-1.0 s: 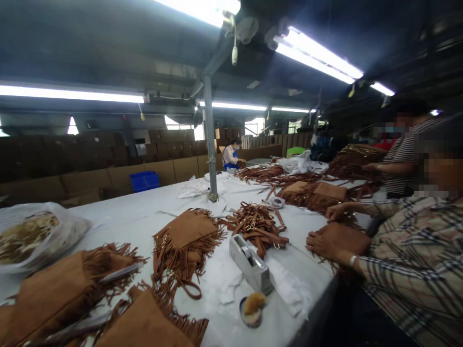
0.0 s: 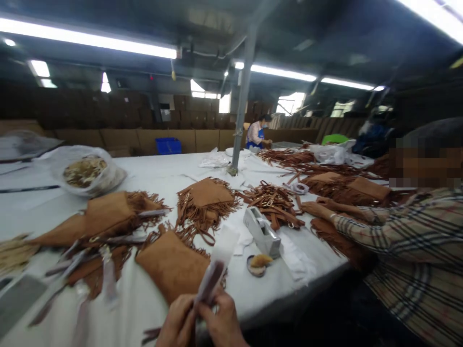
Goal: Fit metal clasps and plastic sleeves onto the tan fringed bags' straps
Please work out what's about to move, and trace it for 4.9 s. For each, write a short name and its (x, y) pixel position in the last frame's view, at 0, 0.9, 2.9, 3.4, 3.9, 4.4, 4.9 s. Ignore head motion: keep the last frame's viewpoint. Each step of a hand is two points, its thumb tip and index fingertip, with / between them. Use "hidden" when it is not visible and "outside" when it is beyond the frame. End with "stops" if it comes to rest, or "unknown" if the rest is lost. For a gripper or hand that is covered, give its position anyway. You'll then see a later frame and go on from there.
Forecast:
tan fringed suede bag: (176, 265) (176, 265) (193, 271) (191, 269) (198, 264) (192, 263) (192, 263)
long clear plastic sleeve: (215, 270) outside hidden hidden (182, 324) (173, 343) outside
right hand: (199, 303)/(199, 300) (183, 333)/(169, 331) (207, 270)/(209, 256) (206, 272)/(207, 256) (191, 307)/(188, 297) (189, 315)/(192, 340) (180, 310)/(180, 305)

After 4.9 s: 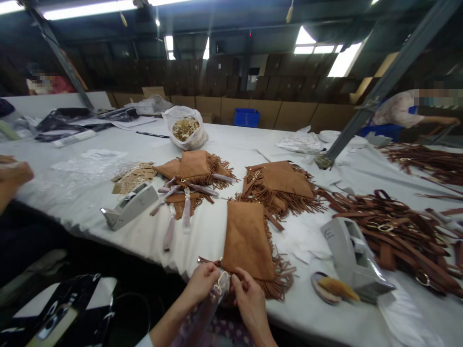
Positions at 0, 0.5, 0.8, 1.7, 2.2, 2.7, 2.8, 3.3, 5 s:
long clear plastic sleeve: (210, 308) (201, 318) (196, 299) (192, 315) (195, 312) (196, 312) (197, 313) (206, 280) (199, 294)
left hand: (221, 269)/(220, 278) (225, 268)/(225, 276) (226, 266)/(225, 270) (214, 272)/(217, 291) (214, 274)/(213, 289) (211, 271)/(210, 288) (211, 271)/(212, 287) (216, 258)/(216, 272) unknown
right hand: (233, 275)/(232, 270) (233, 267)/(230, 273) (226, 274)/(222, 286) (215, 273)/(222, 282) (214, 271)/(219, 276) (211, 272)/(214, 276) (210, 273)/(213, 276) (217, 253)/(221, 261) (220, 255)/(220, 263)

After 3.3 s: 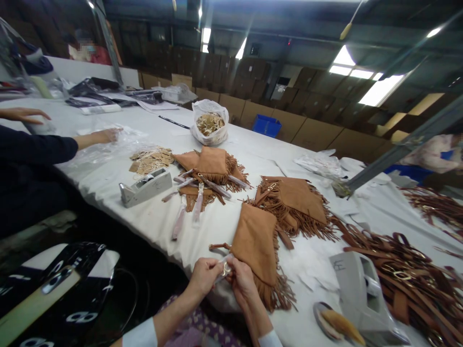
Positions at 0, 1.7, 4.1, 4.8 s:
long clear plastic sleeve: (213, 281) (203, 293) hidden (199, 314)
right hand: (227, 258)/(230, 267) (230, 260)/(226, 268) outside (302, 323)/(298, 325)

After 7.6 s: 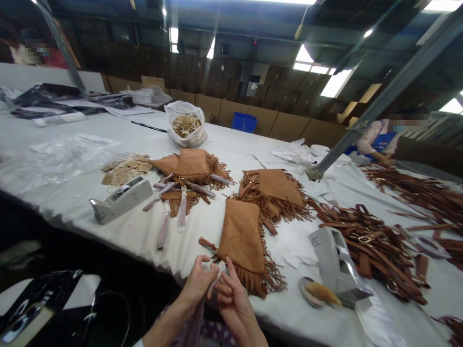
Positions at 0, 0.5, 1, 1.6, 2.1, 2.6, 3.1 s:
long clear plastic sleeve: (198, 313) (194, 310) (199, 307) (200, 289) hidden hidden hidden
left hand: (218, 262)/(212, 262) (218, 270)/(217, 271) (215, 273)/(216, 279) (208, 262)/(207, 260) (213, 235)/(214, 235) (222, 252)/(228, 252) (228, 269)/(231, 270)
right hand: (224, 271)/(228, 257) (225, 270)/(224, 260) (235, 268)/(237, 256) (234, 271)/(237, 258) (235, 269)/(233, 259) (239, 261)/(239, 249) (239, 267)/(235, 268)

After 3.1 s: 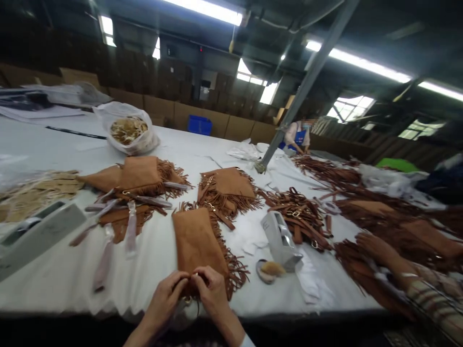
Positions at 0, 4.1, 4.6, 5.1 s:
tan fringed suede bag: (199, 245) (190, 238) stops
short clear plastic sleeve: hidden (184, 269) (197, 248) (193, 250)
left hand: (187, 279)/(192, 277) (176, 261)/(181, 268) (176, 266)/(180, 274) (177, 267)/(181, 275)
right hand: (198, 272)/(194, 274) (180, 278)/(184, 282) (191, 248)/(192, 250) (186, 250)/(186, 256)

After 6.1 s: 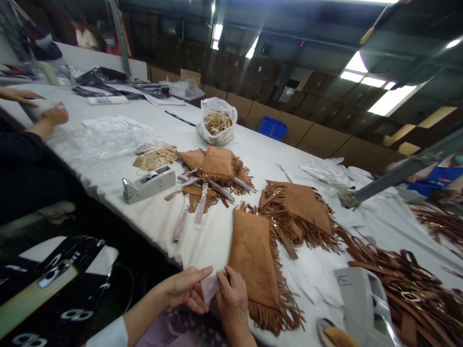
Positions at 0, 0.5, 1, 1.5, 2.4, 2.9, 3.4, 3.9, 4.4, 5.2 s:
short clear plastic sleeve: (211, 286) (209, 285) (207, 315) (208, 313) (216, 320) (215, 316) (215, 304) (212, 305) (211, 308) (213, 313)
left hand: (211, 265)/(212, 289) (213, 291)/(211, 298) (218, 293)/(216, 312) (222, 304)/(219, 309) (229, 307)/(223, 315) (222, 300)/(227, 290) (218, 300)/(215, 306) (216, 309)/(213, 312) (216, 307)/(218, 314) (210, 317)/(223, 325)
right hand: (224, 282)/(218, 270) (234, 296)/(228, 278) (235, 306)/(226, 286) (244, 314)/(239, 290) (244, 322)/(239, 300) (225, 310)/(221, 314) (221, 303)/(217, 318) (218, 303)/(213, 321) (217, 303)/(215, 319) (223, 301)/(220, 314)

